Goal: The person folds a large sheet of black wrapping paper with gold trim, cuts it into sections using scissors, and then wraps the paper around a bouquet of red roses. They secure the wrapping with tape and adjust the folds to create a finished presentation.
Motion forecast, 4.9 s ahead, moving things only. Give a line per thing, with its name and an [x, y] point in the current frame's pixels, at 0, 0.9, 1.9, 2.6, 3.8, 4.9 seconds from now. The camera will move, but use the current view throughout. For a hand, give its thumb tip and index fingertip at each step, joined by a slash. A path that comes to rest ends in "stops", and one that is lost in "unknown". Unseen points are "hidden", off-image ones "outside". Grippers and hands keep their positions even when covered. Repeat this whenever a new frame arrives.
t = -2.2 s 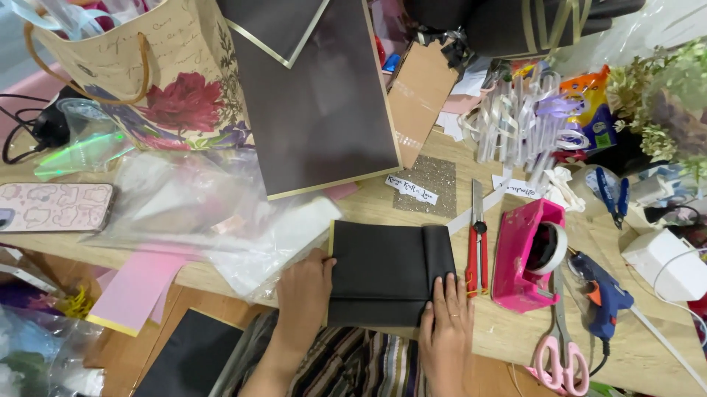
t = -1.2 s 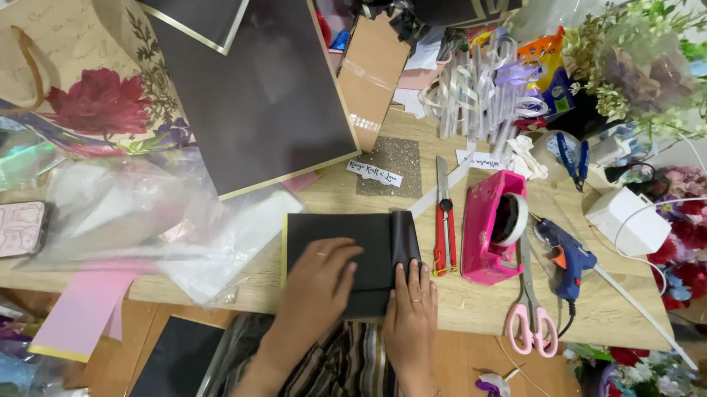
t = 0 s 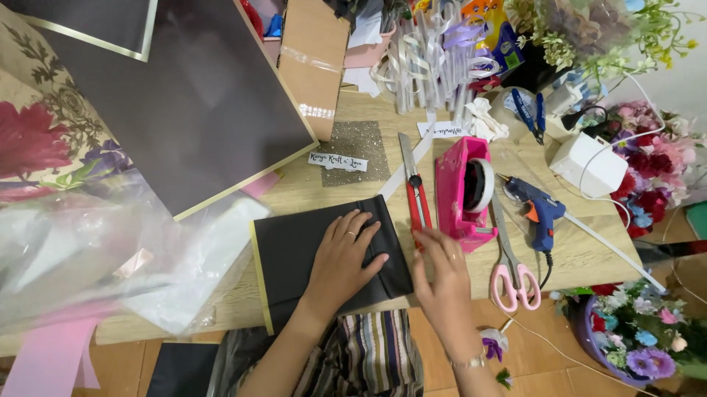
small black paper piece: hidden hidden hidden hidden [354, 224] [403, 95]
red utility knife: [416, 192] [418, 348] [418, 318] [433, 326] [407, 147] [411, 165]
left hand: [385, 256]/[377, 224] [384, 255]/[376, 224] [398, 274]/[378, 225] [399, 282]/[382, 220] [358, 230]/[349, 200] [251, 228]/[268, 208]
right hand: [416, 254]/[412, 235] [410, 364]/[418, 346] [408, 319]/[421, 304] [428, 334]/[434, 320] [402, 152]/[414, 148] [437, 97]/[441, 107]

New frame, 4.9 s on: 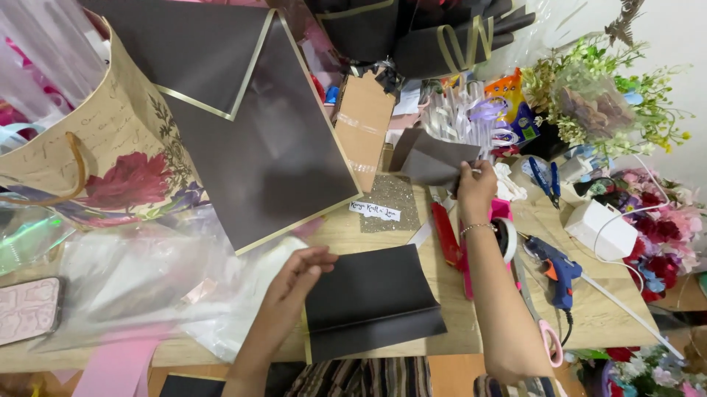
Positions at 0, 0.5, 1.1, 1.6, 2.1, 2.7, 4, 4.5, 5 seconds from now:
black wrapping sheet with gold trim: [372, 300] [372, 295] [400, 256] [386, 186] [347, 131] [350, 124] [382, 325] [365, 396] outside
small black paper piece: [436, 160] [409, 168] [420, 165] [420, 165] [420, 165] [420, 165] hidden hidden hidden
red rose bouquet in black wrap: [409, 33] [409, 33] [409, 33] [409, 33] [409, 33] outside [391, 159] [362, 257] [361, 292]
left hand: [317, 270]/[329, 253] [360, 331]/[352, 314] [379, 289]/[383, 271] [390, 148]/[368, 137] [326, 91]/[316, 87] [323, 89]/[315, 85] [340, 253]/[343, 256] [326, 333]/[333, 336] [326, 344]/[327, 332]
right hand: [466, 164]/[471, 173] [423, 187]/[417, 186] [430, 264]/[427, 241] [417, 167]/[418, 154] [390, 113]/[394, 120] [391, 103]/[386, 114] [434, 255]/[429, 242] [418, 329]/[412, 322] [406, 347]/[417, 332]

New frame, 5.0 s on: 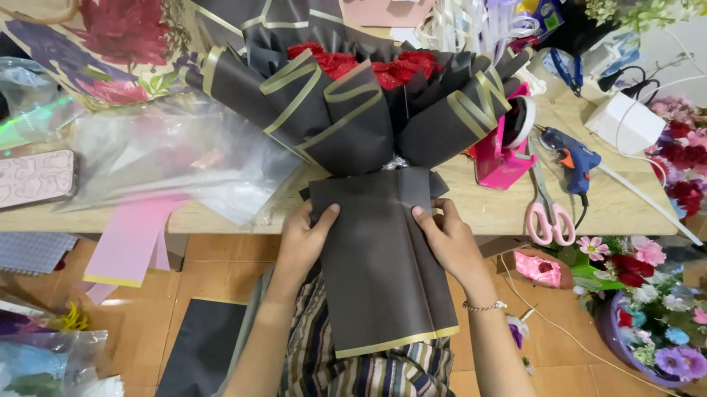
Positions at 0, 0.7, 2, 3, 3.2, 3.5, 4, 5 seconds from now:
left hand: [336, 201]/[338, 199] [315, 198]/[323, 217] [347, 211]/[352, 187] [393, 239]/[396, 199] [383, 237]/[397, 202] [409, 234]/[417, 195] [421, 236]/[416, 184] [431, 267]/[414, 184]
right hand: [418, 210]/[428, 207] [366, 231]/[382, 182] [363, 232]/[377, 185] [428, 283]/[438, 248] [429, 289]/[436, 258] [428, 287]/[431, 262] [433, 283]/[433, 257] [468, 298]/[462, 267]

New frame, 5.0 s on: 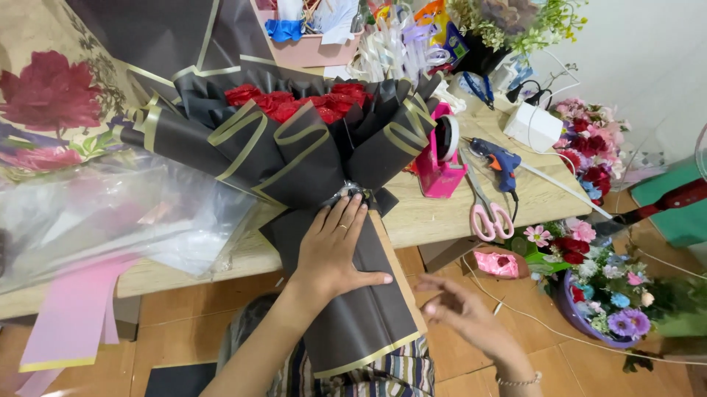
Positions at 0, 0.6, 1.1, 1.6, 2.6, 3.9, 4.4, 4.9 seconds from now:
black wrapping sheet with gold trim: [348, 289] [343, 294] [347, 291] [345, 261] [347, 230] stops
red rose bouquet in black wrap: [300, 143] [301, 140] [297, 140] [298, 136] [300, 124] stops
pink tape dispenser: [440, 157] [440, 157] [443, 153] [447, 142] [446, 137] [444, 135] [444, 143] [444, 145]
left hand: [391, 280]/[362, 205] [391, 283]/[363, 209] [392, 281]/[363, 205] [392, 284]/[379, 207] [442, 182]/[437, 150] [434, 189]/[437, 150] [439, 189]/[435, 185] [441, 187]/[434, 182]
right hand: [428, 302]/[419, 274] [451, 156]/[453, 163] [448, 157]/[455, 165] [450, 144]/[458, 154] [458, 138]/[463, 142] [453, 144]/[457, 144] [453, 158]/[455, 159] [455, 215]/[454, 216]

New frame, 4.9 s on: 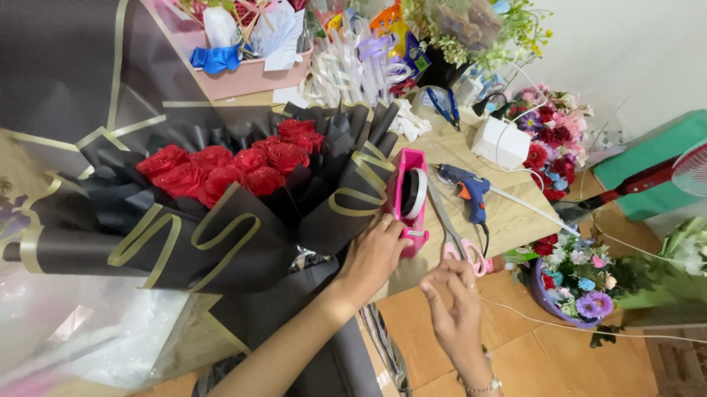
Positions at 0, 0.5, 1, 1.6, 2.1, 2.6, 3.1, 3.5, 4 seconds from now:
strip of clear tape: [419, 254] [417, 305] [405, 292] [408, 301] [427, 320] [436, 314] [458, 300] [443, 275] [449, 269]
left hand: [409, 241]/[401, 235] [412, 240]/[400, 237] [411, 237]/[404, 235] [418, 235]/[393, 258] [421, 229]/[400, 247] [446, 244]/[454, 250] [458, 269]/[463, 272] [454, 269]/[457, 273] [451, 263]/[453, 258]
right hand: [424, 284]/[424, 282] [439, 384]/[445, 361] [403, 381]/[406, 368] [433, 394]/[410, 379] [439, 392]/[436, 392] [426, 377]/[435, 378] [458, 338]/[459, 333] [436, 288]/[440, 268] [449, 291]/[440, 275]

